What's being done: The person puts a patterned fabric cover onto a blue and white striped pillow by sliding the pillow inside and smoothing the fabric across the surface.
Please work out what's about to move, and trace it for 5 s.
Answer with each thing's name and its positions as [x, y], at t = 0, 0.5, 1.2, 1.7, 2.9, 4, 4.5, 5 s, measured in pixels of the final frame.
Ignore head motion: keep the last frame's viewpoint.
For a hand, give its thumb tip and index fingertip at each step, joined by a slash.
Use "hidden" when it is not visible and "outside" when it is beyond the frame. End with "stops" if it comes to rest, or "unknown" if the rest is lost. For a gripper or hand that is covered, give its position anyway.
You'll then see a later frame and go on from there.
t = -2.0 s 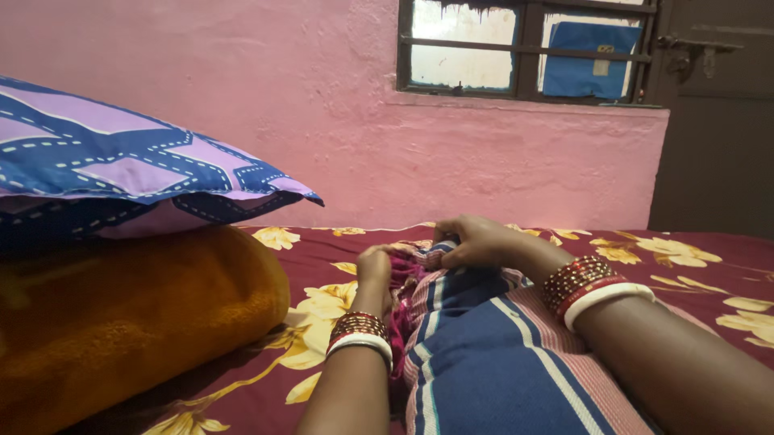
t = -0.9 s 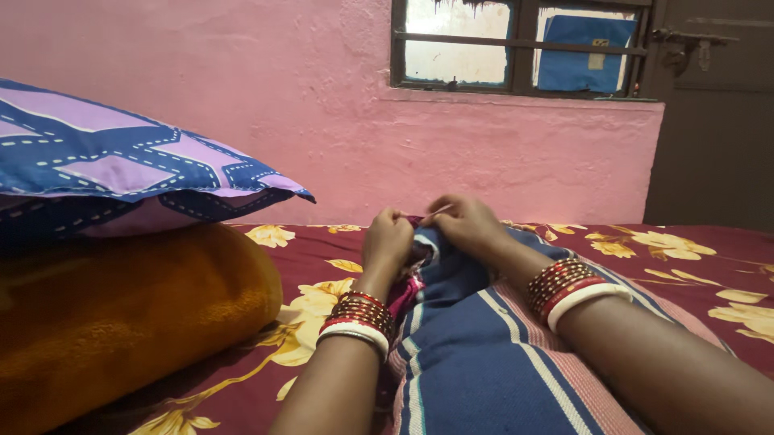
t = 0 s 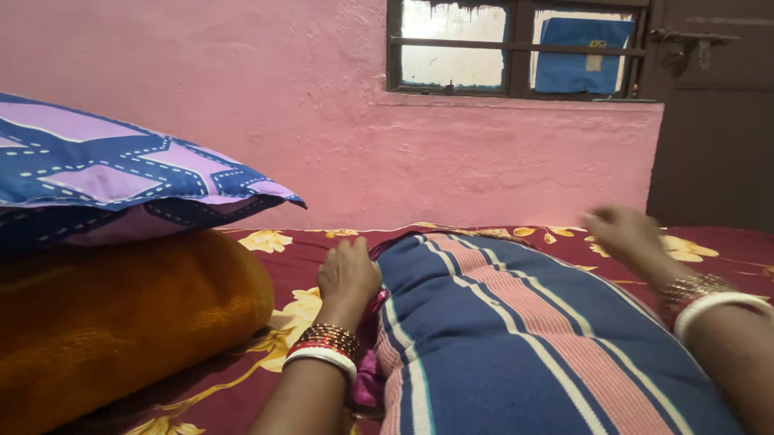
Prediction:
blue striped pillow: [520, 338] [490, 346] [505, 346] [514, 347] [500, 351] [511, 358] [515, 353] [502, 356]
magenta patterned pillow cover: [373, 332] [402, 242] [418, 227] [446, 227] [474, 239] [453, 251] [456, 252] [459, 245]
left hand: [368, 260]/[361, 251] [376, 253]/[374, 237] [467, 279]/[467, 275] [435, 258]/[420, 240] [441, 257]/[421, 237] [477, 298]/[474, 286] [466, 294]/[467, 283] [405, 284]/[386, 267]
right hand: [585, 217]/[594, 216] [458, 307]/[441, 285] [489, 231]/[485, 213] [580, 222]/[569, 214] [453, 298]/[453, 252] [498, 250]/[505, 239] [571, 240]/[563, 223] [565, 258]/[566, 260]

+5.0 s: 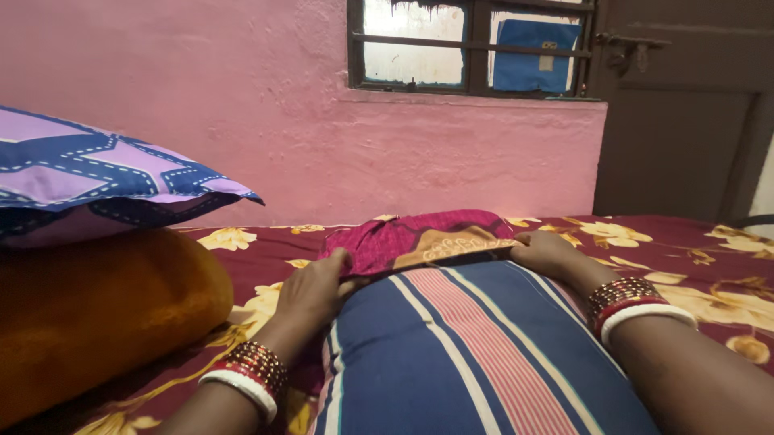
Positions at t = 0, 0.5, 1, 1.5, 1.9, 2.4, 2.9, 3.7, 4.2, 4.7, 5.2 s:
blue striped pillow: [460, 344] [462, 359] [456, 339] [477, 333] [476, 320] [463, 334] [463, 334] [462, 341] [471, 348] [465, 346] [464, 366]
magenta patterned pillow cover: [417, 240] [434, 232] [406, 240] [416, 228] [416, 196] [419, 235] [420, 238] [431, 233] [434, 235] [420, 247] [420, 249]
left hand: [364, 280]/[345, 264] [339, 269]/[338, 260] [331, 305]/[287, 293] [389, 288]/[387, 288] [367, 271]/[365, 285] [372, 281]/[352, 254] [383, 264]/[386, 258] [405, 256]/[403, 251] [399, 274]/[404, 250] [313, 285]/[315, 283] [313, 326]/[314, 310]
right hand: [516, 250]/[518, 252] [541, 254]/[545, 252] [547, 273]/[528, 299] [542, 255]/[527, 279] [560, 235]/[547, 258] [512, 256]/[518, 236] [509, 258]/[509, 244] [484, 262]/[494, 249] [485, 247]/[498, 266] [530, 266]/[526, 246] [568, 287]/[561, 285]

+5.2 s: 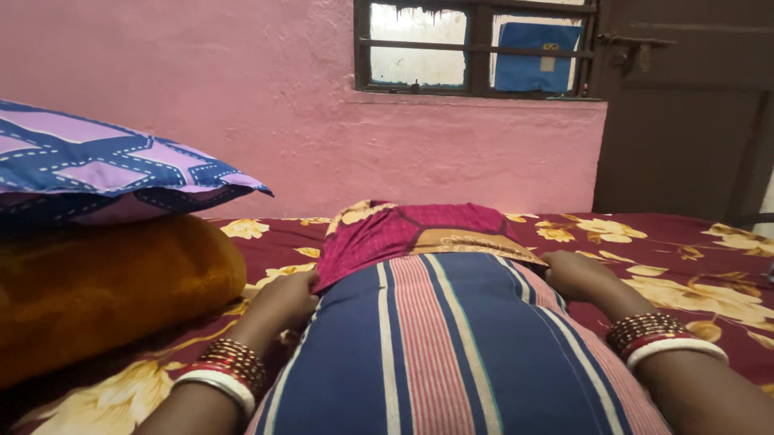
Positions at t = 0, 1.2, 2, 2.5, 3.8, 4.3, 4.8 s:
blue striped pillow: [447, 338] [398, 252] [469, 301] [456, 320] [454, 327] [463, 336] [435, 326]
magenta patterned pillow cover: [411, 234] [474, 282] [362, 243] [342, 245] [420, 227] [409, 224] [435, 221]
left hand: [315, 298]/[316, 285] [367, 231]/[367, 183] [451, 333]/[476, 281] [425, 269]/[413, 227] [394, 228]/[398, 226] [457, 259]/[443, 261] [338, 244]/[347, 238]
right hand: [547, 272]/[542, 272] [506, 273]/[494, 276] [537, 271]/[528, 276] [536, 209]/[530, 209] [470, 238]/[479, 224] [492, 245]/[492, 231] [496, 244]/[490, 240]

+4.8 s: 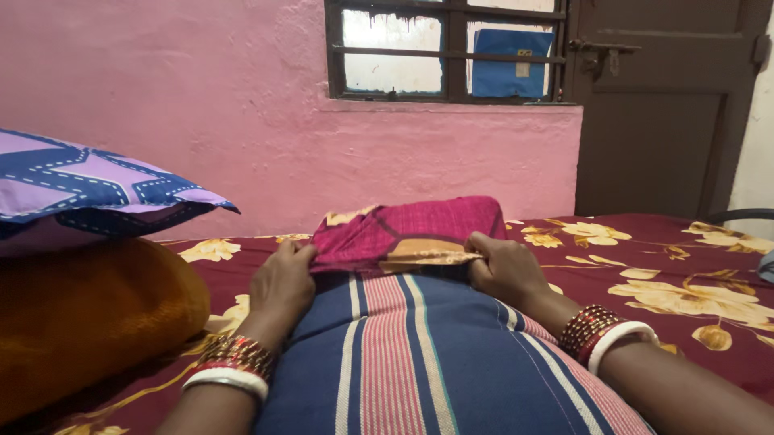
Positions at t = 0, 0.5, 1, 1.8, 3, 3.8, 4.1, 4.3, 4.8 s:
blue striped pillow: [417, 350] [431, 354] [428, 346] [422, 343] [365, 301] [274, 294] [269, 295] [269, 294] [275, 297]
magenta patterned pillow cover: [411, 236] [392, 236] [401, 241] [376, 242] [552, 269] [474, 299] [483, 296] [470, 291] [490, 285]
left hand: [307, 266]/[316, 258] [348, 297]/[343, 291] [290, 308]/[299, 285] [345, 377]/[302, 314] [445, 306]/[477, 268] [398, 309]/[374, 315] [385, 285]/[379, 287] [372, 257]/[383, 270] [437, 306]/[427, 309]
right hand: [477, 257]/[471, 251] [498, 259]/[492, 243] [504, 263]/[502, 272] [495, 260]/[486, 277] [491, 282]/[486, 307] [562, 286]/[552, 290] [582, 275]/[584, 269] [492, 284]/[495, 282] [445, 382]/[452, 374]

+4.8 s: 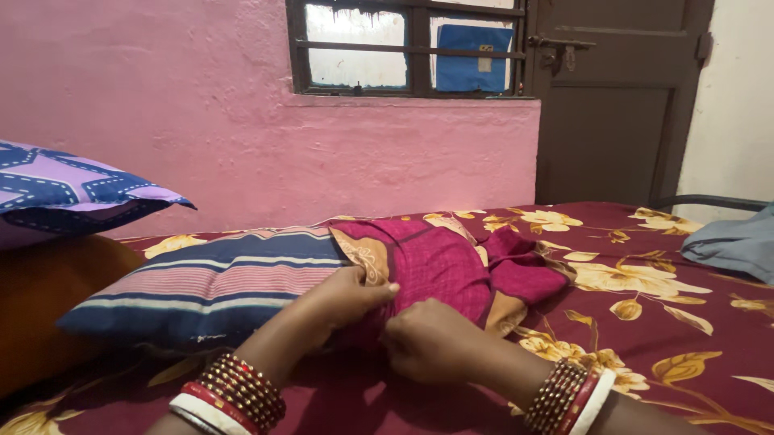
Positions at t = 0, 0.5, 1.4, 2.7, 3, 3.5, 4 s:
blue striped pillow: [236, 286] [233, 292] [231, 293] [257, 292] [253, 291] [237, 274] [251, 259]
magenta patterned pillow cover: [435, 268] [434, 287] [433, 295] [438, 273] [433, 274] [413, 285] [415, 283]
left hand: [393, 291]/[386, 294] [359, 279]/[334, 267] [340, 258]/[336, 238] [413, 354]/[400, 327] [376, 343]/[363, 340] [296, 321]/[294, 348] [266, 293]/[254, 309]
right hand: [397, 358]/[404, 351] [533, 310]/[511, 285] [439, 289]/[441, 278] [460, 275]/[449, 256] [446, 297]/[437, 269] [411, 331]/[419, 303] [410, 332]/[436, 330]

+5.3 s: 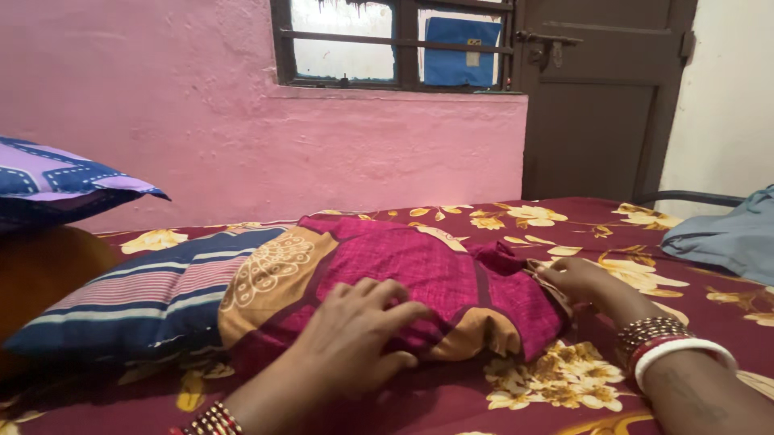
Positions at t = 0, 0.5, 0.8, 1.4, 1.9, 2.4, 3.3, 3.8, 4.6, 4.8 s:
blue striped pillow: [169, 302] [170, 294] [176, 287] [178, 281] [194, 289] [183, 292] [183, 294] [175, 293] [165, 290] [161, 290]
magenta patterned pillow cover: [405, 284] [398, 289] [380, 289] [380, 275] [395, 280] [427, 273] [417, 306] [402, 292] [414, 287] [408, 287]
left hand: [410, 366]/[430, 313] [464, 343]/[484, 325] [455, 374]/[449, 376] [458, 337]/[477, 302] [430, 221]/[430, 202] [437, 247]/[439, 219] [414, 266]/[402, 252] [361, 239]/[349, 238] [322, 246]/[285, 227] [323, 241]/[290, 228]
right hand: [533, 270]/[545, 283] [601, 254]/[604, 259] [592, 257]/[593, 261] [607, 232]/[606, 229] [468, 285]/[496, 293] [592, 209]/[591, 213] [495, 299]/[507, 315] [487, 290]/[493, 296] [404, 367]/[412, 361] [411, 367]/[418, 367]

